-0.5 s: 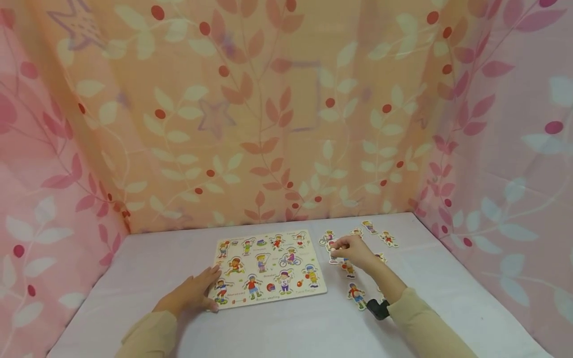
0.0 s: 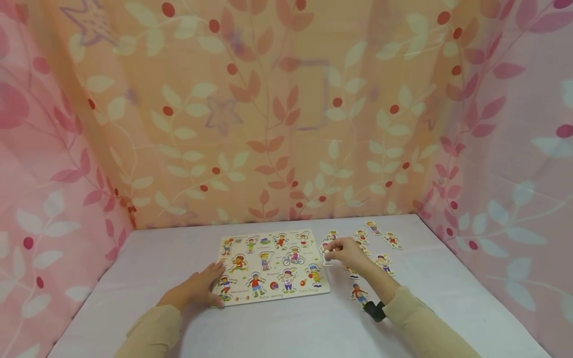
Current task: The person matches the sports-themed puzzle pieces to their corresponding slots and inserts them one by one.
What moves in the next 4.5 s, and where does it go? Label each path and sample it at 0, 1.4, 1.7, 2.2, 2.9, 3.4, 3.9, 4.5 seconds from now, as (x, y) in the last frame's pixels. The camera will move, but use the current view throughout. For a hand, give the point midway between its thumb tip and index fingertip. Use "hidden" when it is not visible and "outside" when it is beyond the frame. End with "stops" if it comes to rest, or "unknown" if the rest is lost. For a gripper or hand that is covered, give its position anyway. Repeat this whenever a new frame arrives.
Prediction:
puzzle piece of child in green top: (328, 253) (283, 254) (277, 253) (266, 249) (254, 242) (251, 243) (252, 242) hidden
right hand: (325, 255) (279, 254) (274, 253) (261, 250) (251, 243) (249, 244) (248, 247) unknown

